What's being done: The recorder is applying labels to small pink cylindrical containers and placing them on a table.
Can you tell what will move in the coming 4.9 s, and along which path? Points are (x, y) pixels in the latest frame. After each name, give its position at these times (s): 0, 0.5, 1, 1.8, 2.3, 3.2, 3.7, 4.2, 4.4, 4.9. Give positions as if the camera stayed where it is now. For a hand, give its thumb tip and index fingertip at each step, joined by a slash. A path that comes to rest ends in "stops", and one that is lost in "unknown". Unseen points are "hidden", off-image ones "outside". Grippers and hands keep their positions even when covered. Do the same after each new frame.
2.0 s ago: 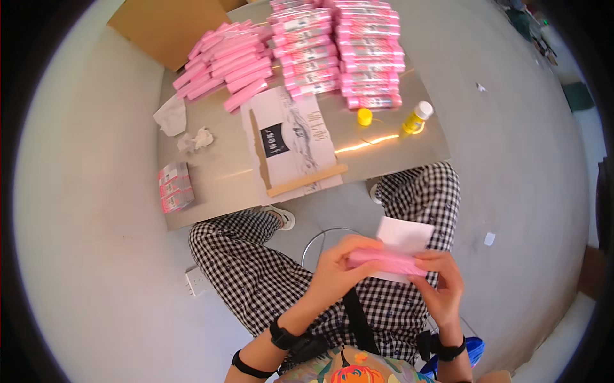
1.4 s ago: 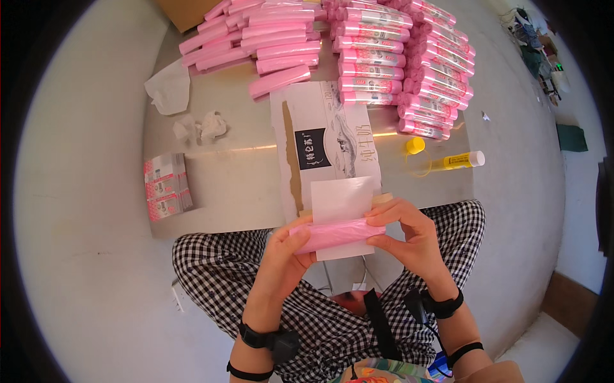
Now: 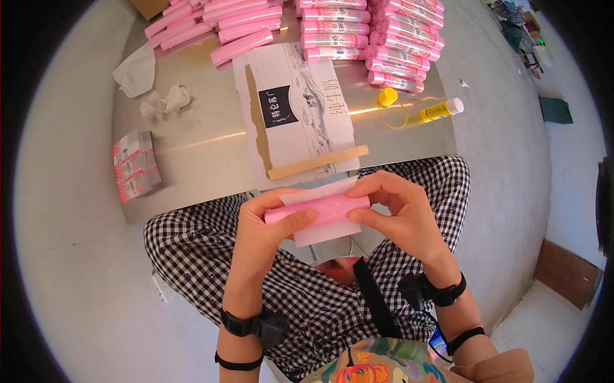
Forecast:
pink cylindrical roll: (318, 212) (317, 213) (322, 211) (323, 212) (328, 215) (354, 265) (411, 333) (396, 339) (397, 339) (399, 344)
printed paper label: (322, 213) (319, 208) (320, 207) (317, 205) (326, 210) (355, 265) (413, 332) (396, 338) (395, 338) (400, 344)
left hand: (311, 215)/(309, 195) (312, 213)/(312, 199) (318, 213)/(318, 201) (317, 213)/(319, 202) (329, 226)/(326, 206) (353, 275)/(351, 247) (400, 344)/(406, 316) (384, 344)/(390, 324) (383, 343)/(390, 324) (388, 354)/(395, 333)
right hand: (354, 215)/(352, 195) (354, 216)/(352, 196) (358, 216)/(356, 196) (342, 226)/(352, 177) (348, 219)/(351, 201) (366, 270)/(365, 253) (419, 333)/(421, 318) (408, 346)/(407, 329) (410, 346)/(411, 331) (408, 344)/(412, 334)

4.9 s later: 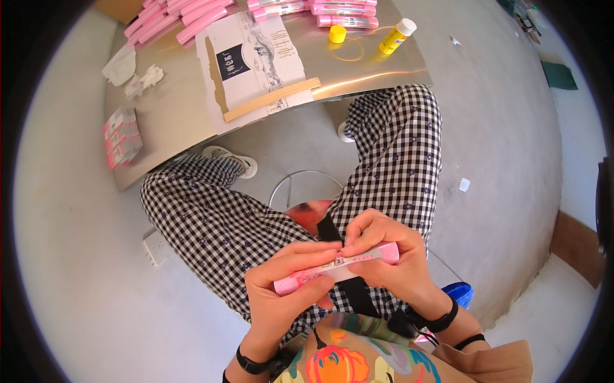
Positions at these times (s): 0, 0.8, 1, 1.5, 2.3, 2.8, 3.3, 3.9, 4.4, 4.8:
pink cylindrical roll: (337, 268) (335, 271) (332, 278) (322, 261) (319, 263) (332, 271) (337, 278) (328, 276) (305, 298) (307, 298)
printed paper label: (338, 267) (336, 273) (334, 282) (322, 260) (319, 263) (339, 271) (347, 278) (341, 276) (300, 306) (302, 306)
left hand: (328, 280)/(329, 253) (321, 281)/(315, 236) (323, 289)/(315, 257) (310, 267)/(302, 253) (308, 270)/(300, 254) (318, 281)/(321, 259) (333, 298)/(335, 275) (329, 295)/(327, 270) (299, 331)/(284, 303) (301, 322)/(284, 300)
right hand: (349, 270)/(350, 256) (350, 282)/(346, 263) (349, 287)/(344, 269) (337, 264)/(330, 249) (336, 275)/(327, 248) (356, 270)/(343, 255) (362, 275)/(354, 265) (354, 277)/(350, 262) (319, 318)/(308, 301) (316, 322)/(312, 301)

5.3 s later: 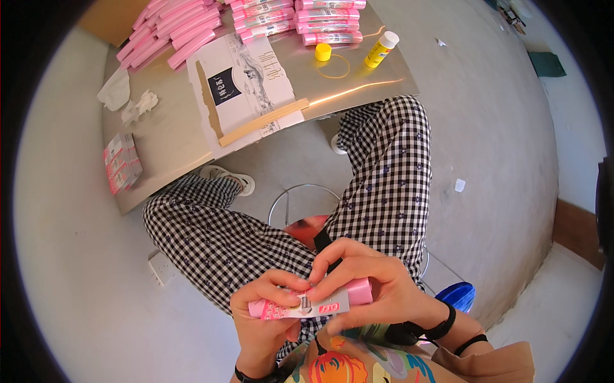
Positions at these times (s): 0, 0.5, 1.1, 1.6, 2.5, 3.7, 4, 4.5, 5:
pink cylindrical roll: (310, 301) (307, 297) (309, 298) (310, 291) (311, 290) (325, 300) (306, 306) (308, 311) (307, 313)
printed paper label: (305, 304) (303, 299) (308, 300) (308, 292) (311, 290) (336, 297) (309, 308) (309, 315) (308, 317)
left hand: (298, 310)/(291, 301) (300, 308)/(290, 295) (306, 311)/(295, 297) (305, 305)/(296, 274) (303, 297)/(300, 274) (324, 321)/(326, 296) (302, 322)/(295, 309) (302, 332)/(293, 315) (305, 336)/(293, 316)
right hand: (329, 321)/(316, 297) (326, 316)/(316, 296) (333, 304)/(312, 268) (335, 296)/(314, 268) (341, 284)/(320, 269) (357, 282)/(345, 286) (338, 316)/(319, 305) (338, 321)/(321, 312) (339, 322)/(323, 312)

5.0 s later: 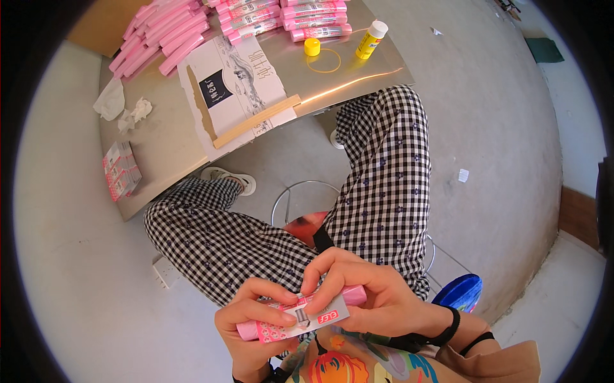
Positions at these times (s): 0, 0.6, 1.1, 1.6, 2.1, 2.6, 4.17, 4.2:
pink cylindrical roll: (301, 313) (304, 313) (306, 307) (304, 304) (309, 305) (308, 313) (298, 291) (298, 291)
printed paper label: (302, 317) (304, 317) (307, 310) (304, 306) (311, 304) (312, 312) (300, 291) (300, 291)
left hand: (302, 336)/(288, 316) (298, 330)/(287, 317) (304, 334)/(287, 316) (301, 326)/(283, 313) (311, 325)/(294, 303) (307, 328)/(288, 301) (283, 307)/(281, 285) (283, 307)/(280, 285)
right hand: (334, 322)/(316, 313) (339, 321)/(319, 315) (338, 318)/(329, 311) (335, 328)/(327, 312) (335, 310)/(328, 287) (336, 313)/(327, 289) (325, 297)/(318, 235) (327, 296)/(318, 234)

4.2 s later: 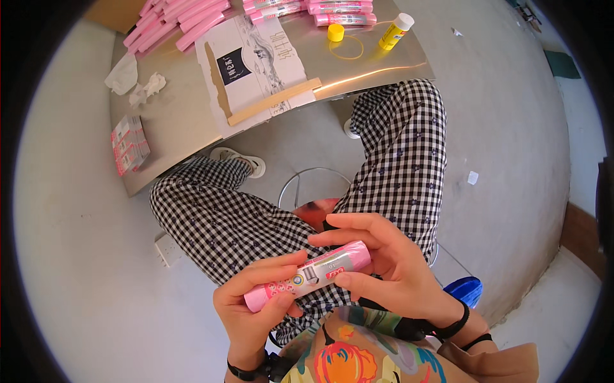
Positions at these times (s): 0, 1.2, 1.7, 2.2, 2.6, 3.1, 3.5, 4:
pink cylindrical roll: (308, 276) (316, 267) (331, 258) (331, 255) (327, 262) (269, 244) (276, 234) (280, 213)
printed paper label: (310, 276) (310, 266) (329, 258) (332, 255) (333, 261) (278, 258) (283, 250) (285, 227)
left hand: (290, 292)/(290, 268) (326, 279)/(307, 247) (292, 273)/(305, 238) (294, 265)/(303, 233) (321, 293)/(294, 244) (241, 253)/(277, 202) (252, 246)/(284, 197) (254, 208)/(276, 181)
right hand: (338, 283)/(334, 219) (342, 280)/(329, 249) (356, 274)/(347, 234) (362, 268)/(355, 225) (368, 266)/(354, 225) (323, 218)/(321, 197) (300, 230)/(293, 210) (310, 194)/(298, 184)

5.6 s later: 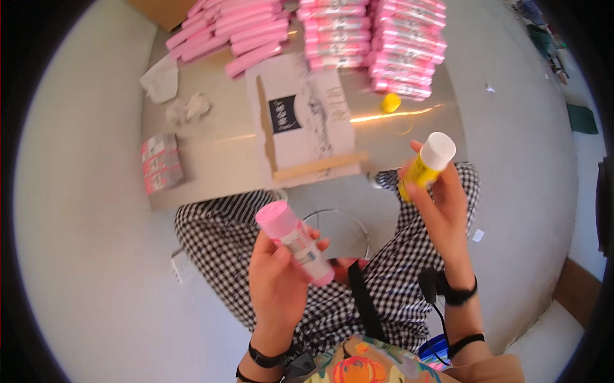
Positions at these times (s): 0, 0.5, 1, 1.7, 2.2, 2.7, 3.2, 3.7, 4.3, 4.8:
pink cylindrical roll: (296, 243) (305, 291) (313, 328) (313, 331) (310, 324) (313, 324) (314, 322) (314, 318) (292, 305) (260, 310)
printed paper label: (303, 252) (311, 298) (315, 337) (315, 340) (312, 333) (315, 332) (317, 328) (317, 324) (297, 310) (270, 314)
yellow glue stick: (426, 167) (352, 329) outside outside outside (345, 379) (343, 368) (340, 367) (356, 345) outside
left hand: (280, 247)/(290, 224) (296, 302)/(292, 262) (299, 336)/(307, 301) (299, 336)/(305, 303) (293, 325)/(304, 294) (301, 327)/(304, 298) (299, 317)/(309, 291) (303, 316)/(313, 292) (280, 306)/(285, 281) (250, 324)/(234, 287)
right hand: (409, 191)/(417, 157) (384, 296)/(377, 256) (328, 340)/(352, 292) (331, 339)/(351, 300) (332, 340)/(350, 299) (330, 345)/(348, 295) (334, 340)/(349, 291) (334, 343)/(348, 294) (349, 328)/(366, 282) (353, 355)/(366, 350)

